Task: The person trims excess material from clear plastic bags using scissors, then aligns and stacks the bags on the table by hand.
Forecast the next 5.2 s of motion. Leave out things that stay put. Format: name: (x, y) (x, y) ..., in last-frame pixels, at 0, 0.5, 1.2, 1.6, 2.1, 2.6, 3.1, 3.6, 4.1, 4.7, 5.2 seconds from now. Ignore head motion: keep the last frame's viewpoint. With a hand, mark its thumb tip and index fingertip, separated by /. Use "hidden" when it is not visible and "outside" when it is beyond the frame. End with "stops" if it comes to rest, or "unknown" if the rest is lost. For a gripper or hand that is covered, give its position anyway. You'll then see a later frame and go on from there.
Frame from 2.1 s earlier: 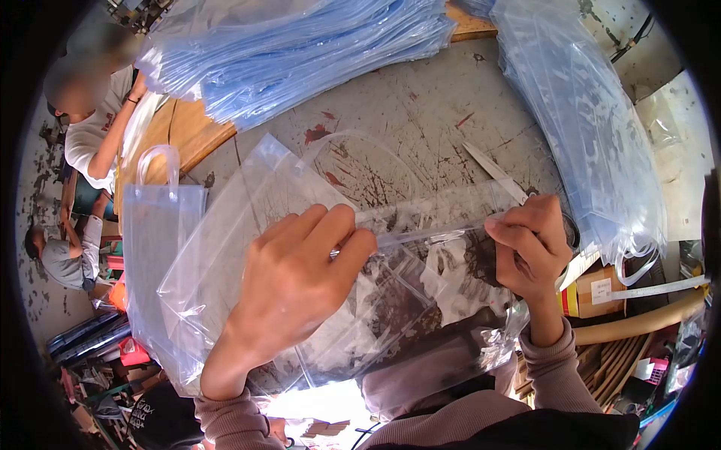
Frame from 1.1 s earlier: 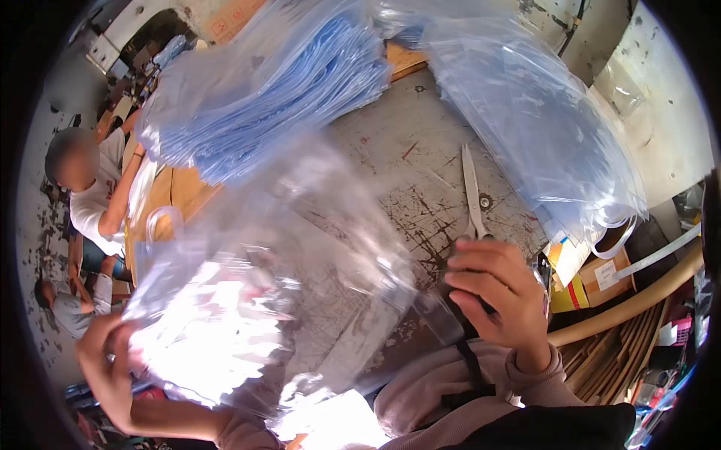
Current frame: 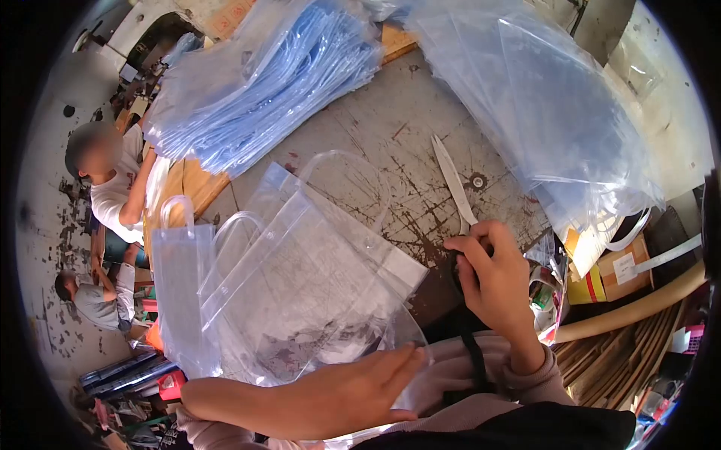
clear plastic bag with handles: (304, 309) (302, 289) (293, 287) (293, 287) (300, 289) (300, 290) (303, 291) (301, 290) (302, 293) (299, 295) (296, 298)
black-handled scissors: (466, 214) (464, 210) (457, 219) (457, 219) (457, 219) (457, 219) (457, 219) (457, 219) (469, 220) (494, 297) (447, 346)
left hand: (412, 404)/(420, 362) (398, 363)/(390, 367) (396, 376)/(376, 374) (394, 376)/(375, 373) (396, 376)/(377, 373) (396, 377)/(378, 375) (402, 389)/(392, 386) (393, 377)/(387, 350) (394, 378)/(382, 355) (391, 379)/(377, 367) (394, 383)/(375, 369)
right hand: (466, 259)/(457, 245) (459, 258)/(450, 244) (382, 307)/(391, 305) (395, 299)/(391, 306) (405, 310)/(405, 312) (392, 311)/(400, 306) (398, 306)/(398, 306) (397, 308)/(396, 312) (477, 254)/(488, 223) (491, 334)/(503, 281) (453, 377)/(467, 340)

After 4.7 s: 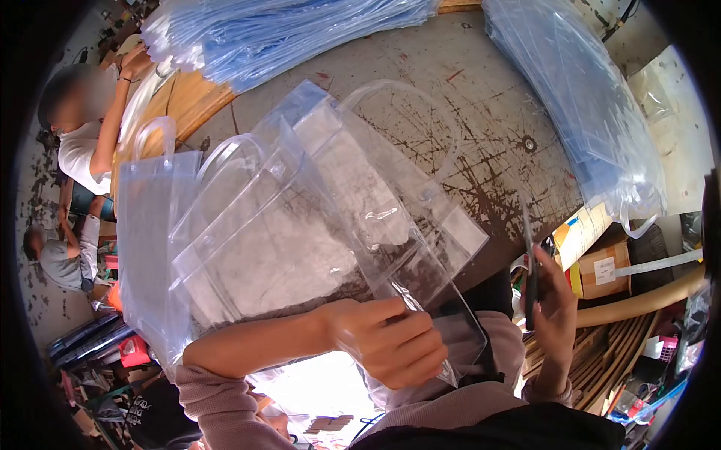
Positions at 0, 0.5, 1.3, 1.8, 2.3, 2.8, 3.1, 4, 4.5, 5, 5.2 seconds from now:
clear plastic bag with handles: (318, 242) (315, 246) (320, 248) (323, 249) (322, 249) (326, 257) (331, 258) (340, 262) stops
black-handled scissors: (531, 264) (483, 315) (478, 310) (487, 283) (482, 282) (489, 287) (487, 320) (483, 323) (488, 325) (492, 322) (492, 321)
left hand: (439, 353)/(420, 339) (443, 358)/(416, 342) (445, 350)/(420, 330) (443, 309)/(452, 304) (441, 296)/(441, 286) (424, 267)/(439, 254) (430, 275)/(431, 259) (435, 254)/(430, 245) stops
right hand: (522, 305)/(538, 249) (480, 352)/(506, 309) (467, 354)/(484, 310) (471, 340)/(484, 301) (469, 335)/(484, 297) (474, 339)/(491, 297) (497, 354)/(507, 319) (481, 363)/(492, 337) (484, 372)/(487, 348) (496, 348)/(506, 323) (492, 346)/(501, 321)

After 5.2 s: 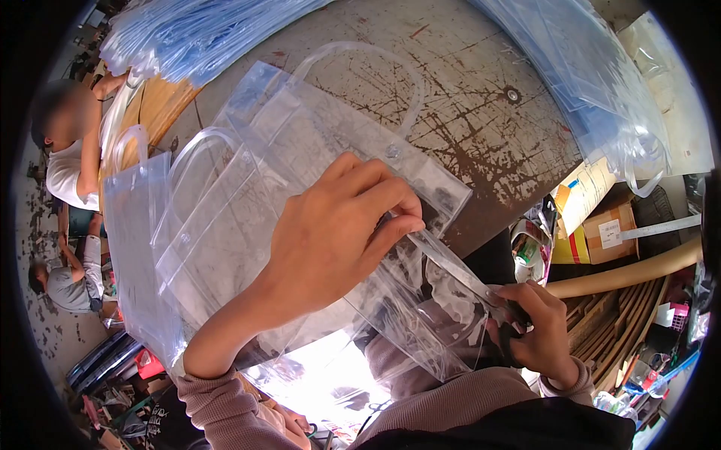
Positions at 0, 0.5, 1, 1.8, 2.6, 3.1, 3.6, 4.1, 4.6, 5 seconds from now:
black-handled scissors: (489, 297) (478, 296) (478, 293) (480, 293) (484, 288) (478, 288) (466, 286) (470, 305) (475, 323) (472, 319)
left hand: (406, 225)/(399, 214) (399, 221)/(402, 193) (395, 221)/(387, 205) (397, 219)/(388, 198) (401, 224)/(382, 207) (394, 227)/(386, 204) (436, 369)/(462, 336) (411, 370)/(432, 339) (406, 381)/(446, 347) (402, 383)/(453, 348)
right hand: (491, 325)/(499, 296) (474, 344)/(484, 312) (477, 336)/(482, 300) (473, 337)/(479, 304) (478, 322)/(495, 284) (474, 337)/(482, 295) (490, 350)/(460, 319) (463, 367)/(476, 317) (486, 354)/(482, 319) (479, 350)/(480, 318)

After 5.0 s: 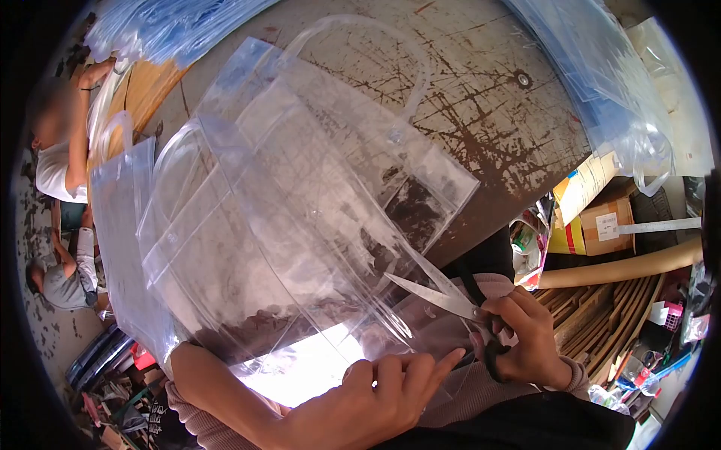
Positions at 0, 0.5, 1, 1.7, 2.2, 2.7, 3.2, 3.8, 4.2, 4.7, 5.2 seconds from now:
black-handled scissors: (473, 313) (474, 304) (476, 300) (472, 296) (469, 294) (472, 298) (469, 288) (470, 289) (469, 288) (470, 287) (476, 290)
left hand: (402, 382)/(456, 346) (396, 352)/(470, 321) (421, 357)/(442, 298) (416, 360)/(436, 302) (415, 360)/(438, 301) (420, 362)/(440, 305) (426, 358)/(443, 299) (424, 357)/(444, 302) (422, 357)/(441, 303) (414, 354)/(448, 308) (411, 368)/(466, 319)
right hand: (479, 344)/(482, 312) (474, 358)/(467, 328) (477, 356)/(467, 327) (478, 340)/(480, 305) (473, 347)/(483, 308) (469, 351)/(475, 317) (465, 348)/(467, 308) (466, 355)/(464, 306) (468, 358)/(464, 308) (468, 360)/(462, 304) (490, 367)/(464, 301)

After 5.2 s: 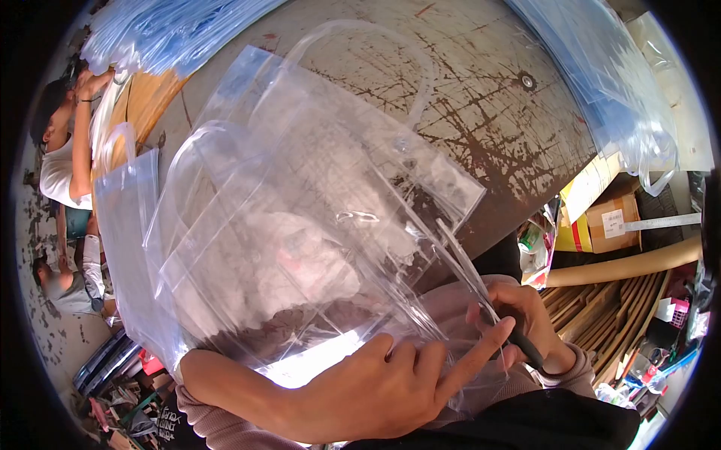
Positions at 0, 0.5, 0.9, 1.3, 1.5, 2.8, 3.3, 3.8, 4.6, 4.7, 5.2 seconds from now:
clear plastic bag with handles: (310, 250) (317, 255) (317, 255) (314, 256) (313, 256) (308, 253) (329, 240) (323, 237) (324, 249) (319, 247) (325, 290)
black-handled scissors: (482, 297) (483, 300) (479, 303) (476, 297) (475, 297) (493, 128) stops
left hand: (419, 374)/(473, 326) (420, 381)/(482, 337) (429, 387)/(488, 343) (421, 382)/(490, 346) (421, 380)/(490, 345) (403, 349)/(462, 297) (445, 325)/(481, 271) unknown
right hand: (497, 373)/(471, 307) (498, 376)/(471, 310) (482, 347)/(470, 306) (476, 345)/(467, 311) (473, 343)/(468, 317) (480, 268)/(478, 234) (506, 260)/(499, 239) (453, 147)/(446, 118) (465, 238)/(472, 199) (463, 229)/(467, 200) (482, 268)/(468, 271)

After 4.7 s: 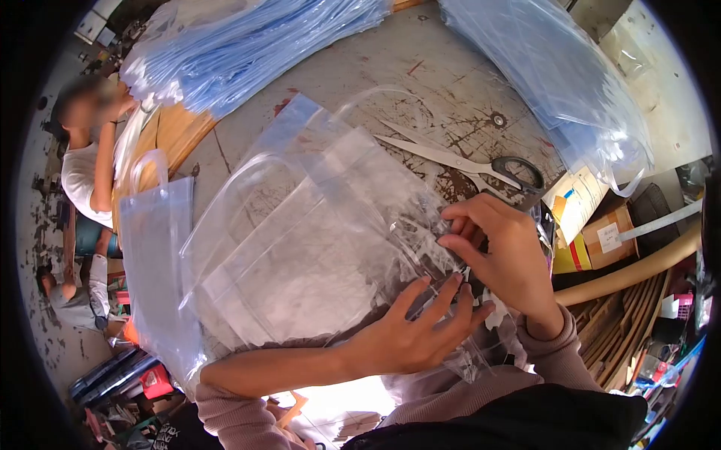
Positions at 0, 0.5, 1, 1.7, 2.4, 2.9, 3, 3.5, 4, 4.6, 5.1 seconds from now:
clear plastic bag with handles: (338, 261) (348, 279) (360, 279) (350, 282) (348, 280) (350, 280) (350, 279) (349, 276) (346, 275) (352, 266) (353, 267)
black-handled scissors: (469, 166) (469, 166) (469, 166) (502, 259) (497, 281) (496, 280) (497, 279) (492, 276) (522, 245) (491, 161) (489, 161)
left hand: (457, 335)/(483, 305) (441, 285)/(453, 236) (429, 242)/(424, 233) (432, 220)/(413, 210) (430, 200)/(427, 168) (422, 200)/(429, 163) (417, 201)/(428, 163) (410, 199)/(424, 153) (409, 201)/(423, 148) (435, 282)/(435, 274) (447, 314)/(464, 275)
right hand: (449, 241)/(451, 219) (462, 262)/(452, 267) (506, 201)/(504, 161) (520, 322)/(500, 274) (493, 327)/(495, 294) (490, 325)/(494, 290) (490, 325)/(494, 291) (488, 322)/(492, 286) (502, 306)/(510, 263) (519, 209)/(517, 166) (474, 254)/(470, 234)

